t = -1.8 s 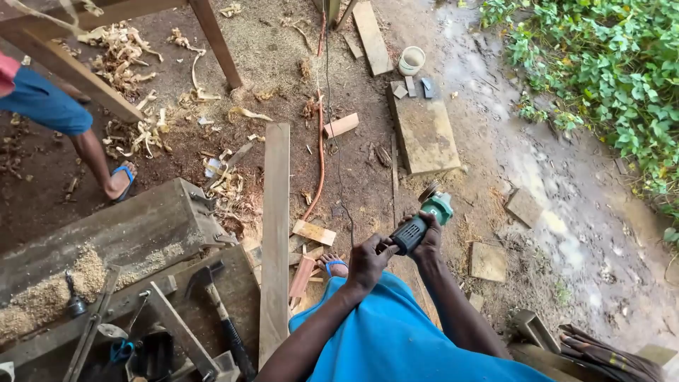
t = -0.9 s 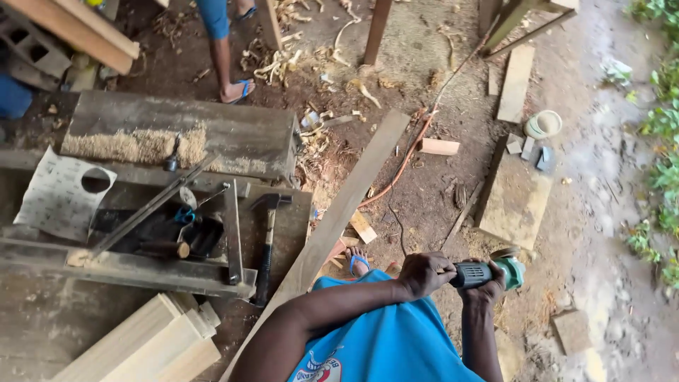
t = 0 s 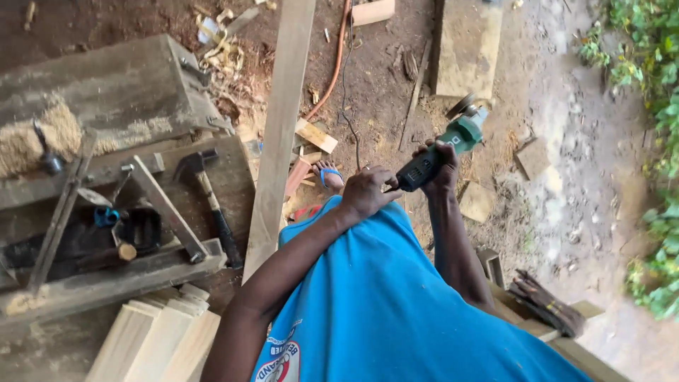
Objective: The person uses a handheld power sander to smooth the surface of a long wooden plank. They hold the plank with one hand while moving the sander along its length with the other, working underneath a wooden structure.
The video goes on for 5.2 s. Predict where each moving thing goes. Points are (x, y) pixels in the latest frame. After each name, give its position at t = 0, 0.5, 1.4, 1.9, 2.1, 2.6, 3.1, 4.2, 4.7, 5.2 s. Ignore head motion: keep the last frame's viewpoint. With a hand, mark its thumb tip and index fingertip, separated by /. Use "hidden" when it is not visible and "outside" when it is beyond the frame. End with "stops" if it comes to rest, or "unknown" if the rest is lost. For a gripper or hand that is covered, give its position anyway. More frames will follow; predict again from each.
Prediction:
green angle grinder with sanding disc: (443, 149) (422, 125) (354, 207) (322, 243) (315, 240) (311, 248) (297, 264) (293, 301) (298, 279) (303, 257)
short pale wooden board: hidden outside outside (238, 345) (238, 344) (241, 335) (237, 342) (233, 347) (234, 344) (238, 336)
left hand: (402, 193)/(395, 187) (312, 222)/(294, 213) (266, 376)/(232, 380) (254, 304)/(252, 300) (259, 299)/(251, 296) (262, 334)/(251, 342) (263, 329)/(252, 333) stops
right hand: (438, 143)/(440, 138) (414, 147)/(416, 133) (359, 232)/(353, 210) (330, 265)/(325, 240) (325, 260)/(318, 237) (322, 269)/(313, 244) (312, 282)/(300, 260) (313, 310)/(287, 285) (316, 292)/(302, 273) (317, 274)/(301, 253)

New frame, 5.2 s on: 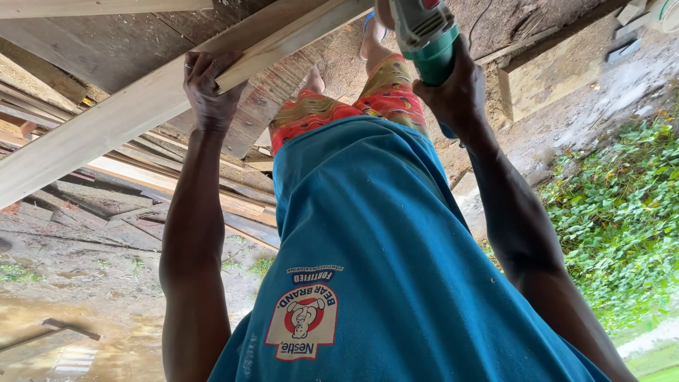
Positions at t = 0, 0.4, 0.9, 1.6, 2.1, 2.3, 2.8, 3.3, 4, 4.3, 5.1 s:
green angle grinder with sanding disc: (430, 48) (457, 39) (433, 51) (342, 78) (295, 93) (289, 93) (355, 72) (408, 51) (532, 28) (505, 78) (390, 84)
short pale wooden board: (302, 35) (306, 34) (301, 36) (319, 26) (316, 27) (318, 27) (301, 38) (302, 37) (302, 27) (303, 22) (300, 27)
left hand: (249, 66)/(239, 53) (250, 65)/(240, 54) (252, 64)/(239, 53) (256, 62)/(242, 54) (265, 61)/(244, 51) (262, 60)/(240, 42) (256, 65)/(244, 55) (253, 67)/(240, 53) (241, 83)/(182, 40) (195, 56)/(256, 79) (231, 51)/(238, 40)
right hand: (415, 84)/(437, 40) (436, 72)/(461, 38) (418, 86)/(441, 38) (350, 113)/(352, 73) (311, 122)/(308, 84) (306, 125)/(302, 83) (359, 112)/(367, 74) (400, 90)/(414, 45) (493, 61)/(525, 21) (471, 108)/(497, 77) (388, 118)/(402, 82)

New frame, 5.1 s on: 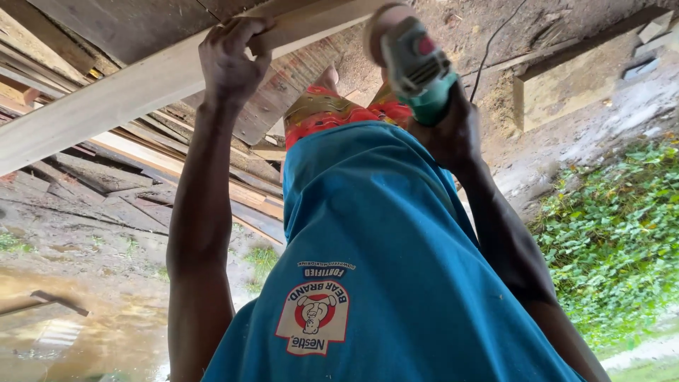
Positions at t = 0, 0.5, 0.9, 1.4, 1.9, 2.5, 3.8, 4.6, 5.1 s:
green angle grinder with sanding disc: (421, 85) (365, 67) (397, 62) (440, 47) (489, 33) (454, 50) (473, 43) (596, 62) (553, 97)
short pale wooden board: (334, 18) (311, 21) (311, 24) (332, 17) (335, 15) (334, 12) (329, 18) (348, 9) (328, 13)
left hand: (261, 36)/(270, 26) (270, 26)/(264, 23) (276, 49)/(263, 20) (257, 34)/(264, 22) (274, 53)/(265, 26) (256, 30)/(265, 20) (269, 54)/(262, 25) (299, 68)/(229, 41) (382, 28)/(367, 46)
right hand: (414, 119)/(433, 83) (368, 108)/(385, 66) (388, 96)/(415, 51) (425, 82)/(458, 45) (465, 70)/(500, 28) (437, 83)/(464, 55) (456, 78)/(489, 37) (547, 83)/(591, 50) (509, 120)/(540, 102)

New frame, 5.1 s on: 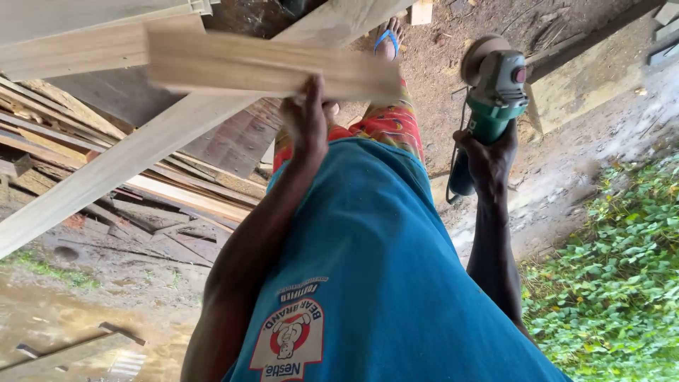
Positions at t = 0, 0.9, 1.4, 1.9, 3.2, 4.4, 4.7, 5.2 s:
green angle grinder with sanding disc: (491, 108) (355, 112) (299, 113) (346, 101) (445, 84) (388, 93) (449, 87) (460, 119)
short pale wooden board: (274, 67) (291, 62) (256, 78) (273, 74) (287, 72) (288, 70) (294, 69) (317, 80)
left hand: (318, 72)/(316, 86) (250, 99)/(219, 70) (243, 99)/(222, 68) (230, 93)/(223, 81) (240, 107)/(222, 86) (239, 105)/(222, 86) (243, 103)/(213, 68) (290, 141)/(255, 94)
right hand: (455, 135)/(481, 114) (350, 147)/(370, 115) (311, 145)/(315, 103) (344, 131)/(363, 92) (417, 115)/(448, 76) (379, 123)/(401, 93) (417, 117)/(448, 86) (429, 140)/(454, 115)

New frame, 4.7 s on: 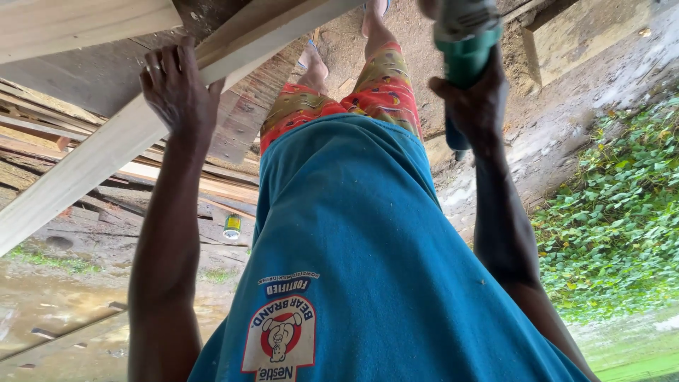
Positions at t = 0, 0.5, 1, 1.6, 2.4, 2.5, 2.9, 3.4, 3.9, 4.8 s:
green angle grinder with sanding disc: (467, 48) (480, 86) (424, 89) (296, 90) (340, 64) (342, 62) (359, 50) (386, 39) (445, 17) (383, 31)
short pale wooden board: (281, 34) (310, 49) (278, 40) (233, 67) (255, 47) (257, 46) (262, 42) (265, 41) (281, 28) (276, 25)
left hand: (227, 79)/(187, 41) (287, 121)/(241, 70) (225, 95)/(230, 51) (209, 72)/(194, 55) (210, 73)/(202, 75) (211, 73)/(201, 74) (217, 74)/(201, 72) (223, 79)/(200, 70) (212, 75)/(200, 68) (223, 83)/(198, 73)
right hand: (430, 86)/(465, 47) (444, 112)/(472, 81) (396, 126)/(424, 78) (312, 121)/(314, 76) (342, 102)/(356, 60) (343, 100)/(358, 60) (357, 89)/(375, 46) (376, 82)/(396, 31) (413, 59)/(448, 23) (376, 79)/(403, 38)

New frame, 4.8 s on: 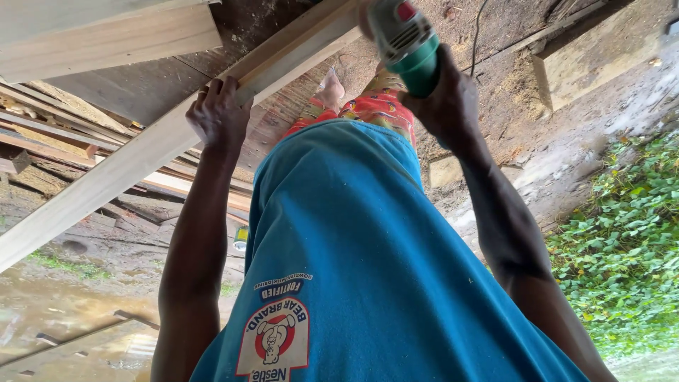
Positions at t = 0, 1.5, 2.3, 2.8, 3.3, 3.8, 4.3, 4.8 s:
green angle grinder with sanding disc: (408, 51) (443, 89) (413, 88) (414, 88) (419, 85) (441, 91) (482, 104) (495, 65)
short pale wooden board: (308, 45) (200, 112) (183, 123) (167, 137) stops
short pale wooden board: hidden hidden (34, 20) (34, 20) (34, 20) (34, 20) (257, 86) (379, 11)
left hand: (253, 96)/(233, 86) (228, 137)/(180, 92) (202, 138)/(173, 100) (191, 150)/(166, 114) (199, 153)/(167, 111) (32, 59)/outside (252, 124)/(213, 91) (330, 47)/(325, 22)
right hand: (400, 95)/(426, 58) (417, 120)/(439, 92) (386, 121)/(412, 98) (387, 117)/(411, 92) (392, 111)/(418, 87) (404, 116)/(433, 93) (447, 130)/(473, 103) (470, 98)/(501, 57)

